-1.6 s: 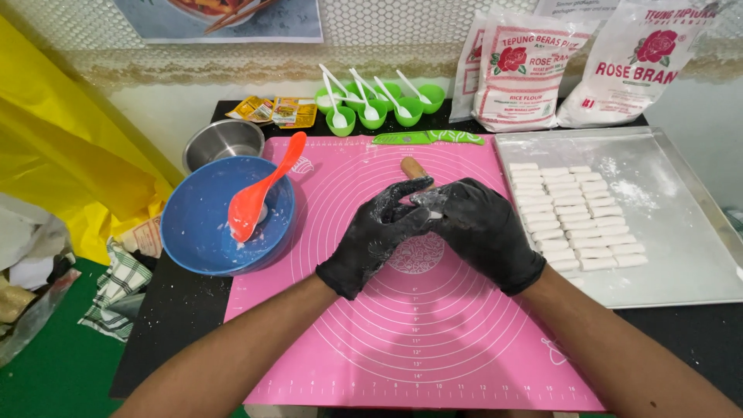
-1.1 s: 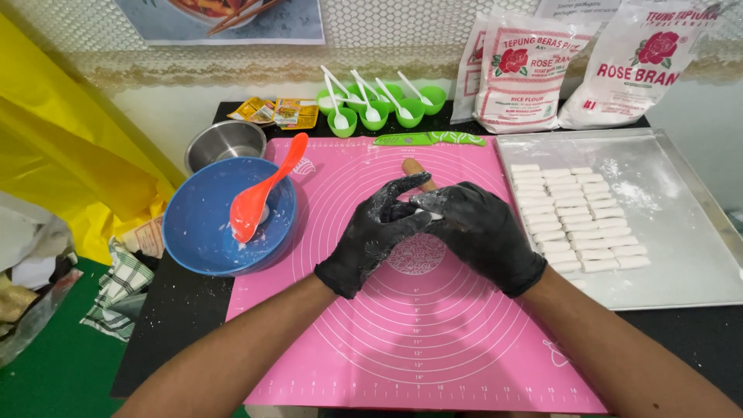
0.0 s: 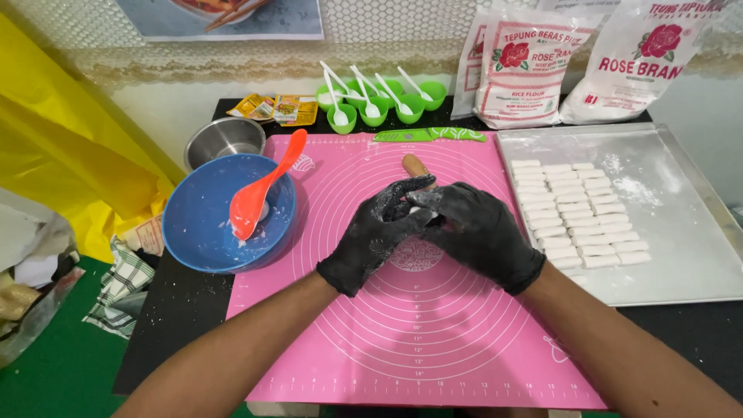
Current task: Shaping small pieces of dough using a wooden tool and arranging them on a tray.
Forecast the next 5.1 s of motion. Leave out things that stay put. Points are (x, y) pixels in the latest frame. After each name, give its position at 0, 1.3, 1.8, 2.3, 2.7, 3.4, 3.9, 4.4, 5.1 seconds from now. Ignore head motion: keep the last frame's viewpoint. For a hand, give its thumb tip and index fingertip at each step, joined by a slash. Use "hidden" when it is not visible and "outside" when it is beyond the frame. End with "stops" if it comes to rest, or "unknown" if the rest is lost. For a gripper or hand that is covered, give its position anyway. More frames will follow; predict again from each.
left hand: (431, 212)/(426, 174) (431, 210)/(427, 178) (431, 213)/(428, 181) (431, 210)/(428, 182) (423, 203)/(421, 174) (425, 208)/(420, 177) (414, 198)/(417, 170) (421, 203)/(416, 170) (428, 203)/(426, 171)
right hand: (411, 224)/(426, 206) (424, 220)/(431, 208) (425, 221)/(426, 208) (425, 221)/(426, 207) (413, 220)/(422, 196) (413, 222)/(421, 198) (419, 215)/(420, 201) (414, 218)/(420, 190) (422, 210)/(430, 191)

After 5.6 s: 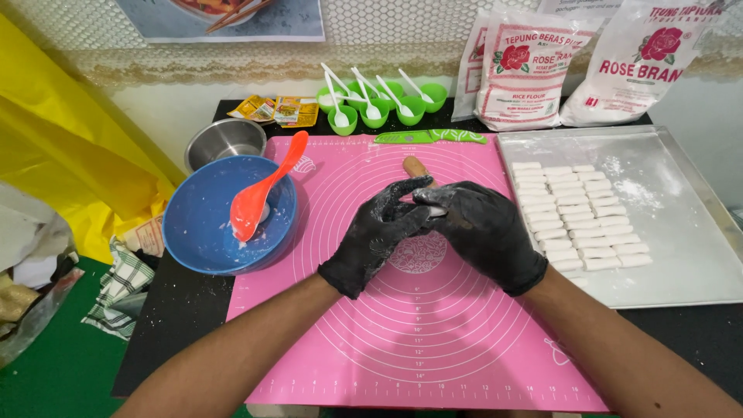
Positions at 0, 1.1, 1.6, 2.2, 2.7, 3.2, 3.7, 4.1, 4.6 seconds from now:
left hand: (431, 208)/(428, 177) (432, 209)/(426, 176) (431, 212)/(422, 173) (434, 214)/(427, 180) (422, 207)/(414, 172) (422, 206)/(415, 171) (430, 206)/(429, 176) (430, 207)/(430, 179) (419, 203)/(416, 171)

